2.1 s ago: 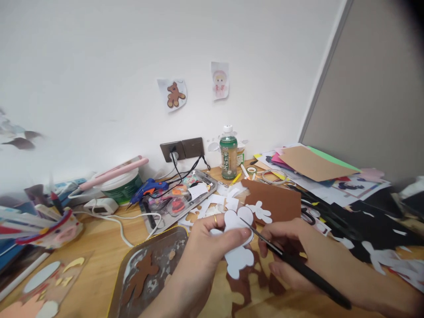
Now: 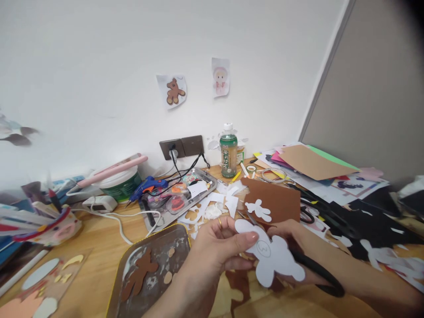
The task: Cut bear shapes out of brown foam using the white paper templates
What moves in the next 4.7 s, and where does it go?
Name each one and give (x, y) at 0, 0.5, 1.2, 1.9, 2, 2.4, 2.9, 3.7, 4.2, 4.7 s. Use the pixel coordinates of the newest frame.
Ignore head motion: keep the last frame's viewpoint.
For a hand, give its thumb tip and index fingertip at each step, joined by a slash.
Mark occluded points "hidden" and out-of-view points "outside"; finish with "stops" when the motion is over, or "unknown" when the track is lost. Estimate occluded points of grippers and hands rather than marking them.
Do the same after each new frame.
black-handled scissors: (295, 256) (293, 256) (294, 260) (293, 258) (293, 258) (293, 257) (285, 252) (285, 253) (284, 254) (283, 250)
white paper bear template: (269, 253) (266, 255) (266, 255) (267, 257) (267, 257) (266, 256) (259, 257) (261, 263) (259, 266) (257, 267)
left hand: (261, 231)/(251, 235) (252, 224)/(248, 232) (253, 226)/(246, 234) (255, 225)/(248, 234) (254, 225)/(247, 234) (254, 224)/(247, 231) (250, 221)/(244, 229) (249, 223)/(246, 232) stops
right hand: (266, 274)/(264, 268) (261, 275)/(260, 271) (263, 271)/(260, 267) (264, 258)/(261, 268) (264, 259)/(262, 268) (263, 262)/(263, 267) (269, 261)/(265, 266) (270, 264)/(265, 269) (268, 261)/(268, 271) (268, 260)/(268, 273)

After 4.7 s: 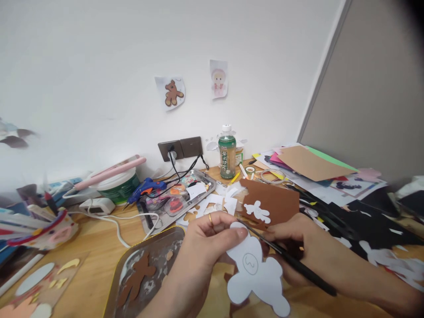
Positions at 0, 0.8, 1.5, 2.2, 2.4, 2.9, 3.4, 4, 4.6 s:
black-handled scissors: (282, 253) (300, 209) (308, 220) (292, 222) (290, 225) (294, 224) (293, 223) (280, 232) (292, 236)
white paper bear template: (255, 270) (252, 217) hidden hidden (261, 211) (259, 211) (260, 211) (261, 225) (247, 227)
brown foam bear cutout: hidden hidden (253, 230) (259, 219) (258, 232) (259, 232) (261, 230) (263, 228) (224, 212)
left hand: (249, 228)/(244, 235) (243, 220)/(231, 225) (217, 240)/(235, 250) (226, 243)/(243, 229) (265, 253)/(265, 232) (271, 248)/(258, 238) (270, 246)/(257, 238) (257, 238)/(257, 239) (223, 210)/(221, 222)
right hand: (267, 263)/(267, 276) (269, 215)/(266, 201) (281, 237)/(272, 214) (273, 220)/(273, 202) (266, 229)/(264, 208) (264, 232)/(261, 211) (265, 233)/(258, 207) (255, 242)/(251, 213) (263, 243)/(261, 218)

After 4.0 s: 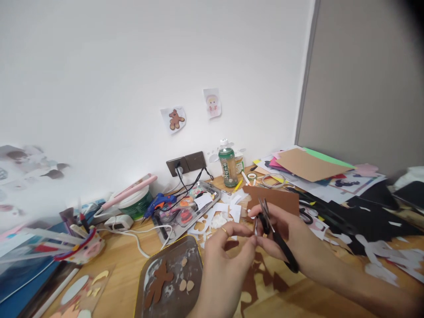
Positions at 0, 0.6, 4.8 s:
black-handled scissors: (272, 230) (281, 232) hidden
white paper bear template: (256, 225) (245, 227) (384, 281)
brown foam bear cutout: (258, 227) (225, 217) hidden
left hand: (252, 236)/(254, 237) (225, 216)/(223, 226) (247, 296)/(252, 279)

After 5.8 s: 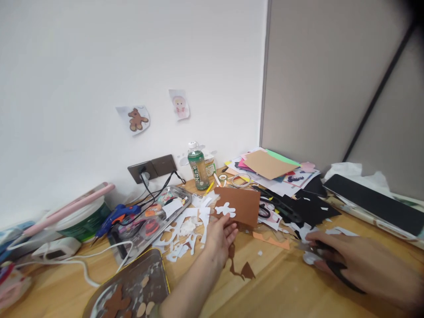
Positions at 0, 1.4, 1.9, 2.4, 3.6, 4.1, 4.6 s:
black-handled scissors: (325, 254) hidden (214, 214) (223, 211) (227, 207) (233, 195) (234, 217)
brown foam sheet: (238, 206) (188, 191) (168, 198) (181, 192) (194, 240) (183, 203) (146, 212)
white paper bear template: (226, 210) (195, 221) (187, 214) (200, 211) (209, 228) (203, 207) (181, 190)
left hand: (227, 211)/(228, 210) (194, 213)/(189, 199) (181, 210)/(173, 201) (197, 222)/(193, 226) (181, 210)/(180, 214) (191, 218)/(197, 209) (183, 200)/(192, 213)

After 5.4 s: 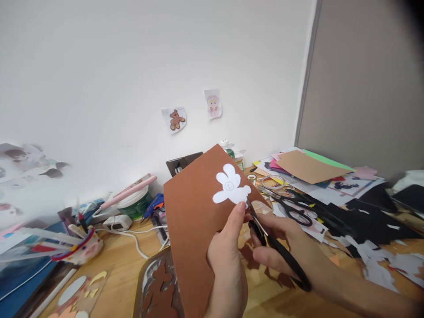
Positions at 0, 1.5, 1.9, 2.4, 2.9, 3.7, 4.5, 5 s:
black-handled scissors: (264, 232) (271, 233) (274, 232) (272, 230) (275, 228) (274, 226) (296, 217) (304, 248)
brown foam sheet: (200, 216) (204, 208) (205, 204) (210, 207) (210, 204) (212, 202) (226, 228) (238, 249)
white paper bear template: (231, 186) (234, 185) (235, 184) (238, 187) (239, 186) (240, 184) (244, 208) (247, 226)
left hand: (238, 200)/(234, 198) (242, 198)/(235, 194) (241, 203)/(236, 193) (244, 203)/(238, 193) (244, 204)/(245, 202) (243, 202)/(244, 196) unknown
right hand: (247, 254)/(257, 247) (264, 258)/(251, 240) (270, 262)/(254, 236) (269, 266)/(271, 247) (270, 260)/(275, 244) (273, 263)/(275, 246) (279, 237)/(290, 233) (308, 269)/(302, 270)

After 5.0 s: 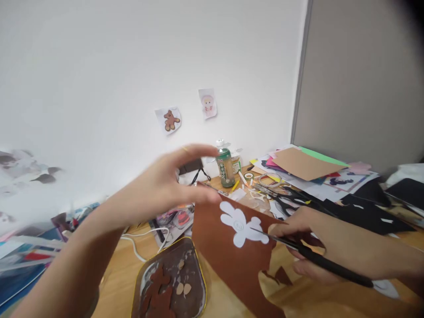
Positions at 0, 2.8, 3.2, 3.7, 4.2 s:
black-handled scissors: (298, 246) hidden (294, 260) stops
brown foam sheet: (233, 249) (258, 276) (260, 277) (265, 280) (263, 282)
white paper bear template: (242, 225) (241, 255) (241, 255) (243, 261) (242, 263)
left hand: (214, 185)/(219, 155) (251, 238)/(243, 241) (252, 243)/(242, 241) (252, 243)/(239, 242) (253, 245)/(239, 248)

